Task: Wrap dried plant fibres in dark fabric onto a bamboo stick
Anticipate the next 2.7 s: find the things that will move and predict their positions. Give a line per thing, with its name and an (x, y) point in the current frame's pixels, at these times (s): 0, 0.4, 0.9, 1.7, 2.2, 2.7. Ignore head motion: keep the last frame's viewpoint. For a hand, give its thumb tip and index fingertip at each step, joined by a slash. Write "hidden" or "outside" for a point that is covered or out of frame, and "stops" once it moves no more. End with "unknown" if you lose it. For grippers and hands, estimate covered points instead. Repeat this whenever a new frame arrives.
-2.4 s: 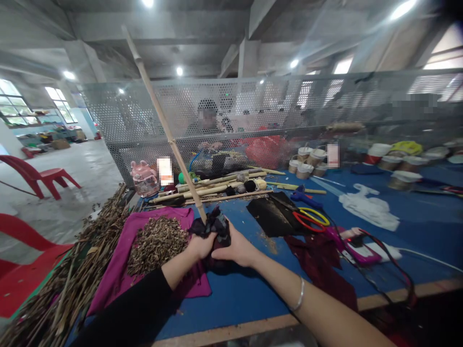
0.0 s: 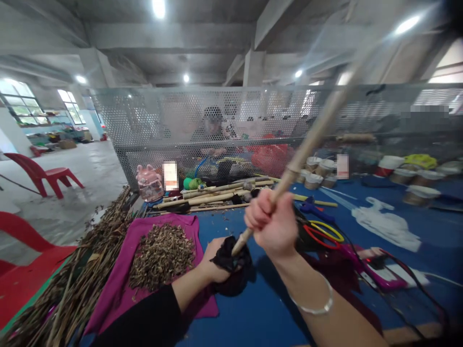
long bamboo stick: (307, 145) (243, 131) (188, 133) (309, 166) (335, 151) (253, 147)
dark fabric bundle of plant fibres: (233, 265) (227, 264) (223, 259) (224, 248) (232, 252) (231, 248)
left hand: (242, 264)/(238, 259) (235, 248)/(239, 247) (224, 236)/(228, 225) (233, 267)/(206, 232) (228, 252)/(218, 235) (244, 272)/(237, 244)
right hand: (289, 200)/(267, 219) (243, 249)/(249, 208) (208, 281)/(198, 255) (220, 230)/(217, 230) (229, 228)/(217, 235) (215, 244)/(214, 245)

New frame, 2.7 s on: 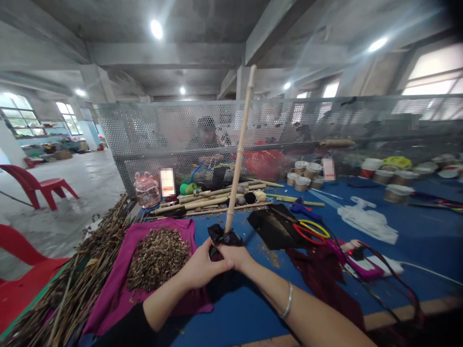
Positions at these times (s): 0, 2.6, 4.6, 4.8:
long bamboo stick: (240, 151) (227, 135) (272, 141) (246, 137)
right hand: (209, 242)/(209, 243) (212, 235)/(213, 216) (223, 204)/(231, 222) (221, 220)/(219, 210)

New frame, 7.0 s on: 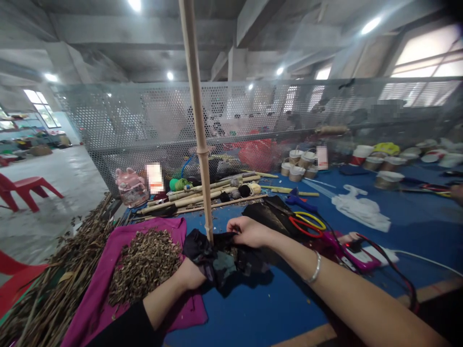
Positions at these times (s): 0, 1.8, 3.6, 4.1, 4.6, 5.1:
long bamboo stick: (200, 127) (195, 129) hidden (181, 133) stops
left hand: (224, 264)/(231, 271) (226, 259)/(234, 254) unknown
right hand: (233, 245)/(231, 238) (219, 255)/(217, 247) (227, 254)/(226, 246) (237, 269)/(228, 251) (236, 270)/(225, 251) (223, 261)/(210, 254)

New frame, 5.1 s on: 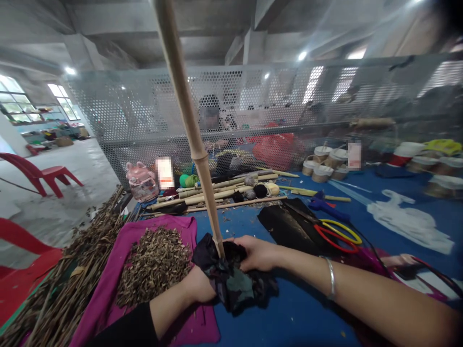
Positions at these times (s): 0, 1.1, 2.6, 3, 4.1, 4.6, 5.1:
long bamboo stick: (191, 125) (218, 130) (189, 122) (171, 128) (155, 136) (161, 134) (167, 131)
dark fabric bundle of plant fibres: (231, 275) (232, 276) (234, 280) (233, 281) (230, 277) (234, 280) (226, 285)
left hand: (243, 278)/(249, 266) (238, 276)/(246, 258) (242, 286)/(248, 258) (242, 283)/(244, 254) (231, 287)/(234, 285) unknown
right hand: (238, 275)/(223, 265) (237, 273)/(231, 268) (232, 259)/(237, 255) (242, 281)/(259, 286) (238, 274)/(244, 283) (223, 271)/(219, 283) (228, 271)/(227, 278)

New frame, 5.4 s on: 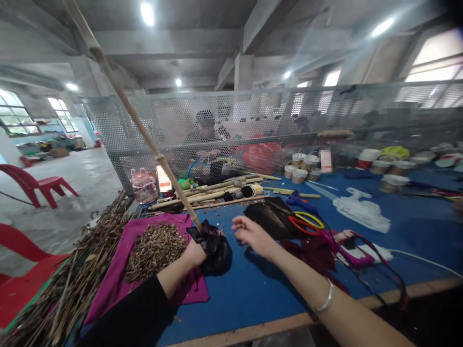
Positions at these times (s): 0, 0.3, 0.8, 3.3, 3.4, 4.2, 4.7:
long bamboo stick: (145, 135) (156, 130) (144, 125) hidden (280, 122) (304, 159) hidden
dark fabric bundle of plant fibres: (214, 249) (211, 248) (209, 243) hidden (203, 220) (217, 254) (229, 259)
left hand: (225, 236)/(224, 237) (222, 236)/(220, 235) (214, 225)/(214, 228) (254, 267)/(242, 245) (247, 261)/(241, 243) (218, 272)/(213, 240) (208, 257)/(212, 248)
right hand: (233, 233)/(229, 220) (208, 267)/(215, 225) (224, 248)/(222, 220) unknown

